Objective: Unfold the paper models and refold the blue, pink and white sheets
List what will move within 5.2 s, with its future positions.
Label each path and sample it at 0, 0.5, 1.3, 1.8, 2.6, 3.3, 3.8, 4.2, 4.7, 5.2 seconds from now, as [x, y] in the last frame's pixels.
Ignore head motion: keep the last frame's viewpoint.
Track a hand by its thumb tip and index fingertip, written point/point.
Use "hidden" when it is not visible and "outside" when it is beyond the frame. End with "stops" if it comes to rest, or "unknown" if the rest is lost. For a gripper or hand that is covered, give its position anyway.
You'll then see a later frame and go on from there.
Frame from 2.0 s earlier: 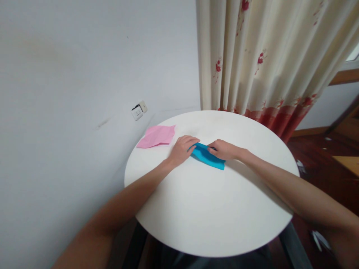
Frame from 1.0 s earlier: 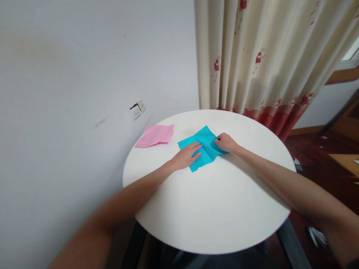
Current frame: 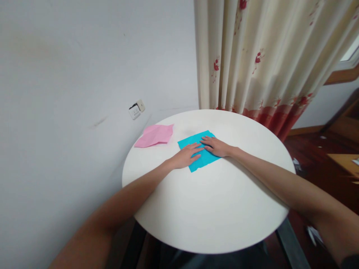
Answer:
blue paper sheet: [202, 151] [199, 151] [200, 154] [199, 158] [199, 161] stops
left hand: [201, 156]/[204, 150] [198, 151]/[198, 144] [200, 155]/[201, 147] [201, 154]/[200, 145] [200, 153]/[200, 148] [199, 150]/[198, 140] [193, 142]/[198, 142] [198, 151]/[199, 144] [200, 153]/[201, 144] [200, 154]/[201, 145]
right hand: [204, 148]/[200, 142] [201, 151]/[201, 142] [202, 149]/[202, 141] [203, 148]/[203, 140] [208, 142]/[208, 136] [207, 142]/[204, 131] [205, 153]/[194, 149] [200, 152]/[196, 150] [202, 150]/[200, 143] [203, 148]/[201, 142]

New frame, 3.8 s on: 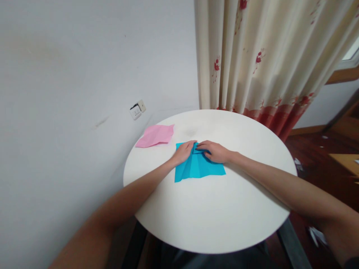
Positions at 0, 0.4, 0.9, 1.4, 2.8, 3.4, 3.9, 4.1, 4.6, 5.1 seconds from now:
left hand: [193, 142]/[198, 142] [199, 152]/[200, 144] [200, 154]/[202, 145] [201, 155]/[202, 145] [198, 151]/[197, 143] [198, 152]/[199, 143] unknown
right hand: [206, 153]/[194, 149] [201, 153]/[197, 151] [203, 151]/[200, 143] [203, 149]/[202, 142] [202, 151]/[199, 143] [201, 151]/[197, 144] [204, 151]/[201, 144] [205, 149]/[201, 144] [201, 151]/[195, 146] [199, 153]/[197, 144]

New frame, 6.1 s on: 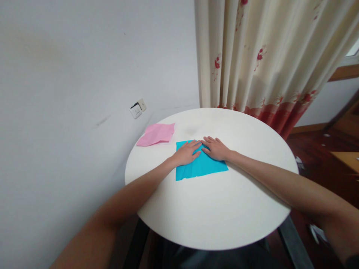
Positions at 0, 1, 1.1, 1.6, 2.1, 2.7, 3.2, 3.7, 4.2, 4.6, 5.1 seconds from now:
left hand: [201, 152]/[203, 144] [199, 149]/[199, 143] [198, 149]/[200, 144] [198, 150]/[200, 146] [199, 150]/[200, 145] [196, 145]/[198, 139] [199, 151]/[200, 143] [200, 151]/[200, 142] [200, 151]/[199, 142] [200, 152]/[200, 144] [199, 149]/[199, 141]

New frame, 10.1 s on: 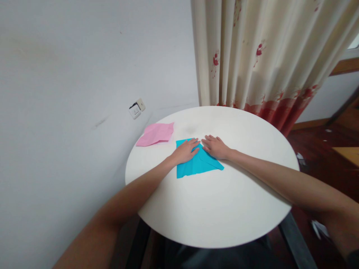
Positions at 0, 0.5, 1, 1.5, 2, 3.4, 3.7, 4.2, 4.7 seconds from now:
right hand: [203, 147]/[202, 142] [203, 147]/[201, 142] [203, 147]/[202, 141] [202, 149]/[198, 142] [202, 149]/[197, 143] [202, 150]/[197, 143] [202, 149]/[197, 143] [203, 149]/[198, 145] [201, 148]/[201, 149]

